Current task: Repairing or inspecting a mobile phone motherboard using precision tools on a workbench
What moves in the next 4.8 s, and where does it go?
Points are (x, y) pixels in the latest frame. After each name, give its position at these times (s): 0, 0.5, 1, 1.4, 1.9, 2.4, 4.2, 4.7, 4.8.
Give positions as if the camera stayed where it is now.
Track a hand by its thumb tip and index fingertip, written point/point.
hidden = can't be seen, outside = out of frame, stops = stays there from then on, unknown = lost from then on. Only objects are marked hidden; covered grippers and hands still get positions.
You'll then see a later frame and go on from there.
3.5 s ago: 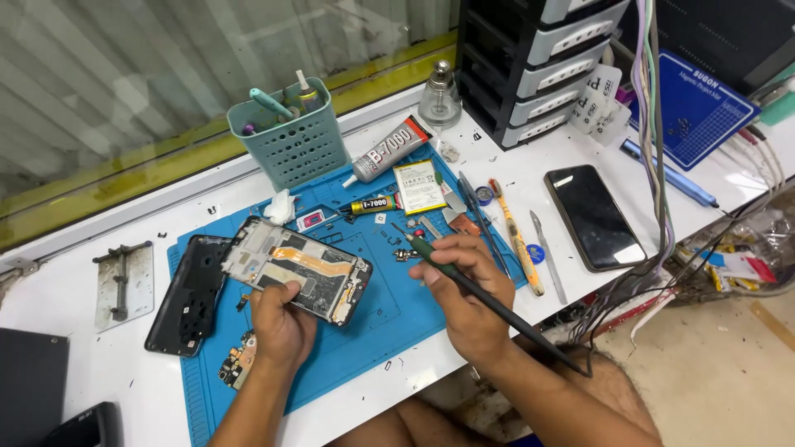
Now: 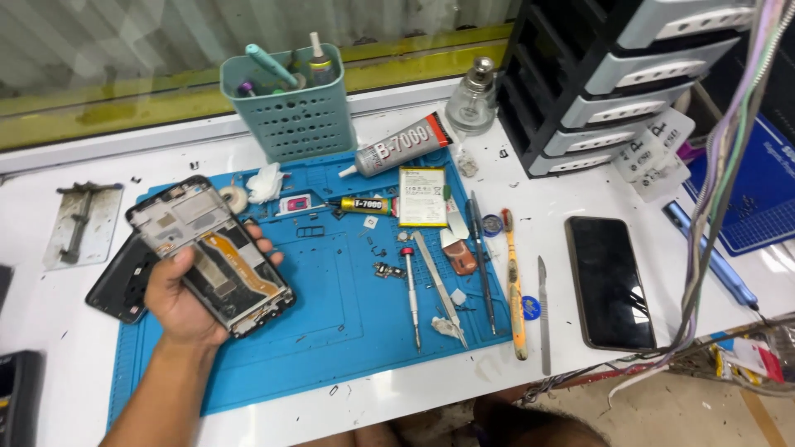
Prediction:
phone chassis with orange flex cable: (211, 257) (227, 254) (247, 261) (250, 261) (249, 260) (270, 272) (339, 252) (334, 260) (332, 263)
phone motherboard with copper shield: (159, 353) (159, 353) (159, 353) (159, 353) (159, 353) (159, 353) (147, 360) (135, 371) (124, 387)
left hand: (188, 254)/(244, 220) (176, 259)/(244, 232) (137, 253)/(241, 239) (138, 257)/(238, 231) (133, 251)/(241, 231) (162, 255)/(253, 250) (295, 283)/(305, 291) (271, 246)/(323, 261) (264, 247)/(319, 262)

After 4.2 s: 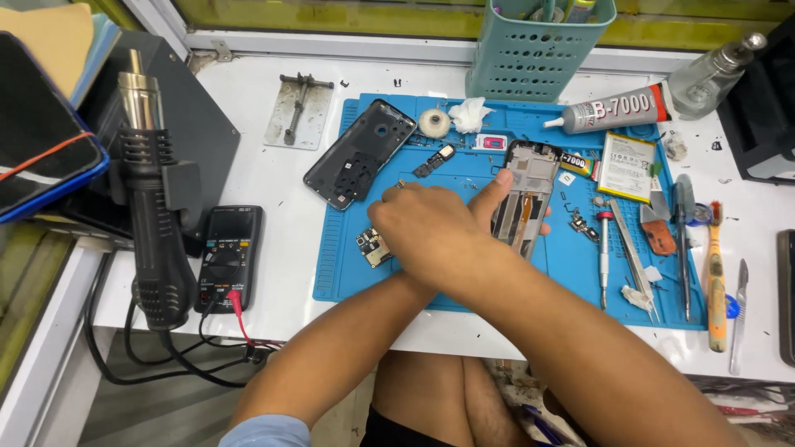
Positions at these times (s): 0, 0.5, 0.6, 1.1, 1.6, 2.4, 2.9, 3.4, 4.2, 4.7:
phone chassis with orange flex cable: (523, 201) (526, 206) (527, 208) (509, 192) (502, 204) (474, 246) (456, 244) stops
phone motherboard with copper shield: (375, 245) (372, 250) (371, 260) (465, 276) (561, 272) (747, 250) (652, 244) (608, 248) (578, 213) (565, 217)
left hand: (508, 215)/(505, 226) (513, 172)/(545, 201) (513, 171)/(544, 200) (487, 159)/(535, 184) (492, 160)/(532, 177) (533, 240)/(494, 196) unknown
right hand: (415, 232)/(393, 226) (411, 238)/(397, 232) (408, 239)/(394, 235) (494, 292)/(504, 293) (579, 281)/(590, 296) (728, 269)/(726, 277) (639, 255)/(636, 269) (606, 254)/(603, 270) (570, 244)/(577, 228) (579, 163)/(577, 153)

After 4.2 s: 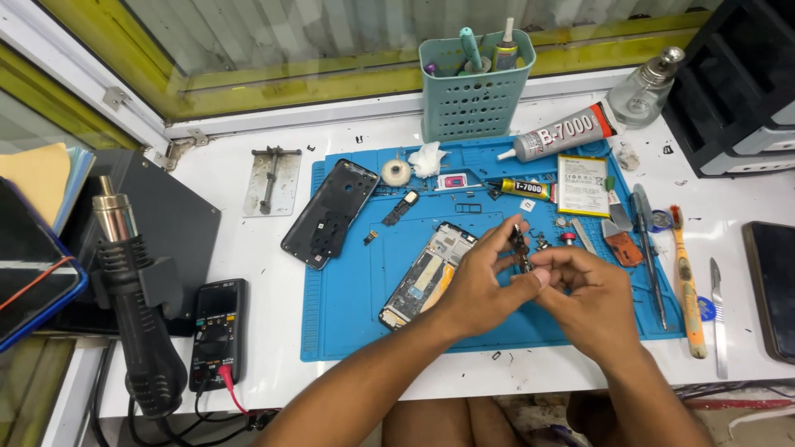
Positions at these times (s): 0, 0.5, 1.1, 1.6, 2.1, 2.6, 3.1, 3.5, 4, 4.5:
phone motherboard with copper shield: (522, 250) (511, 260) (527, 303) (499, 272) (461, 223) (477, 231) (491, 240) stops
white cotton swab: (460, 187) (460, 187) (452, 190) (470, 146) (540, 223) (538, 221) (539, 236) (533, 238) stops
left hand: (542, 279)/(518, 217) (517, 275)/(524, 235) (519, 324)/(552, 276) (480, 267)/(518, 236) (430, 203)/(487, 195) (439, 203)/(510, 210) (461, 210)/(519, 216) (493, 230)/(500, 220) (496, 229)/(501, 226) (486, 227)/(497, 224)
right hand: (529, 274)/(534, 257) (522, 198)/(520, 188) (461, 190)/(462, 192) (480, 158)/(473, 157) (545, 223)/(525, 201) (534, 219)/(526, 207) (536, 233)/(540, 230) (530, 237)/(534, 232) (529, 240)/(535, 237) (530, 236)/(528, 235)

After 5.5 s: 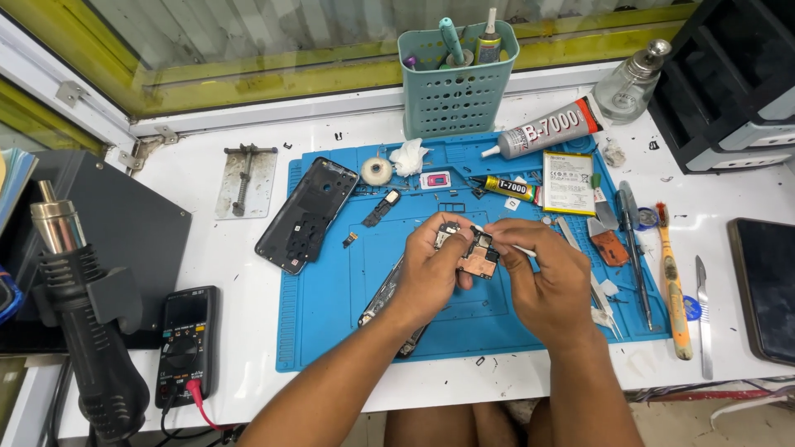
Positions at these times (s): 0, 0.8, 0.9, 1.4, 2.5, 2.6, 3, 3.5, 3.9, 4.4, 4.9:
left hand: (467, 235)/(479, 232) (468, 237)/(480, 234) (467, 236)/(479, 233) (468, 238)/(482, 234) (472, 238)/(478, 240) (473, 236)/(479, 239) (472, 240)/(487, 232) (472, 238)/(486, 230) (474, 240)/(484, 233) (479, 243)/(489, 233) (482, 244)/(491, 232)
right hand: (504, 236)/(495, 232) (503, 239)/(499, 244) (503, 240)/(499, 244) (510, 237)/(506, 240) (503, 243)/(510, 245) (503, 243)/(510, 245) (513, 230)/(514, 231) (514, 232)/(513, 233) (519, 229)/(516, 230) (510, 229)/(504, 234) (511, 228)/(508, 231)

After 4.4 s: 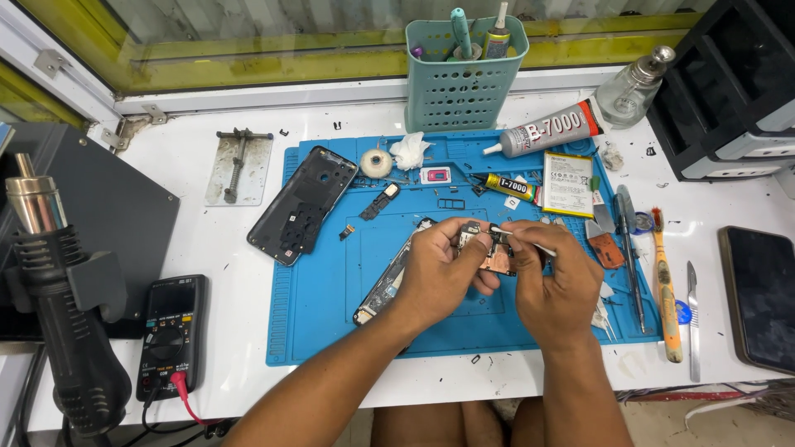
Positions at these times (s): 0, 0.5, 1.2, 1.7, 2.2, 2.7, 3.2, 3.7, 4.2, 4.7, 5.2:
white cotton swab: (524, 241) (525, 241) (535, 239) (544, 235) (538, 238) (537, 240) (545, 240) stops
right hand: (518, 230)/(512, 234) (518, 229)/(515, 232) (529, 233)/(529, 231) (536, 230)/(536, 230) (533, 235)/(531, 231) (533, 236)/(533, 233) stops

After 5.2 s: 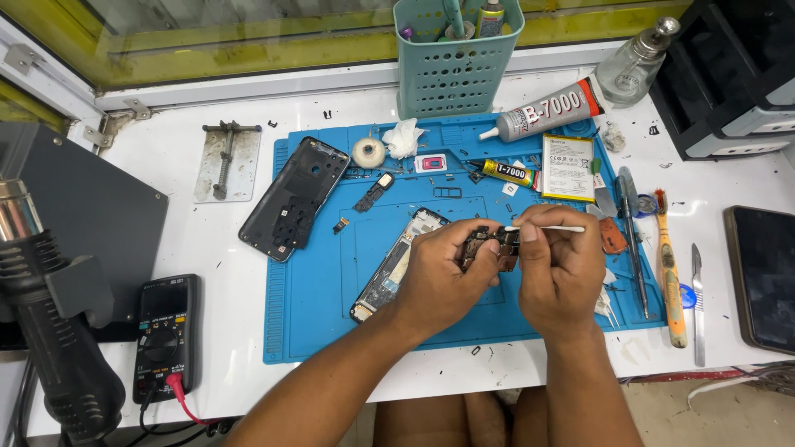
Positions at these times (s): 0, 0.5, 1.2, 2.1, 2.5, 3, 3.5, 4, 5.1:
phone motherboard with copper shield: (489, 248) (490, 248) (499, 265) (492, 268) (488, 264) (497, 275) (466, 234) (450, 207) (440, 211)
white cotton swab: (544, 228) (542, 228) (565, 240) (565, 246) (560, 245) (567, 247) (541, 254) (529, 186) (494, 176)
left hand: (493, 243)/(502, 227) (492, 243)/(502, 229) (499, 257)/(508, 241) (494, 260)/(503, 243) (498, 258)/(503, 245) (515, 264)/(516, 255) (471, 233)/(474, 219) (452, 202)/(461, 193) (446, 200)/(457, 198)
right hand: (536, 225)/(536, 220) (533, 224)/(532, 219) (556, 228)/(564, 230) (558, 235)/(566, 238) (553, 234)/(560, 237) (561, 233)/(566, 235) (536, 254)/(539, 252) (515, 190)/(524, 178) (482, 178)/(489, 167)

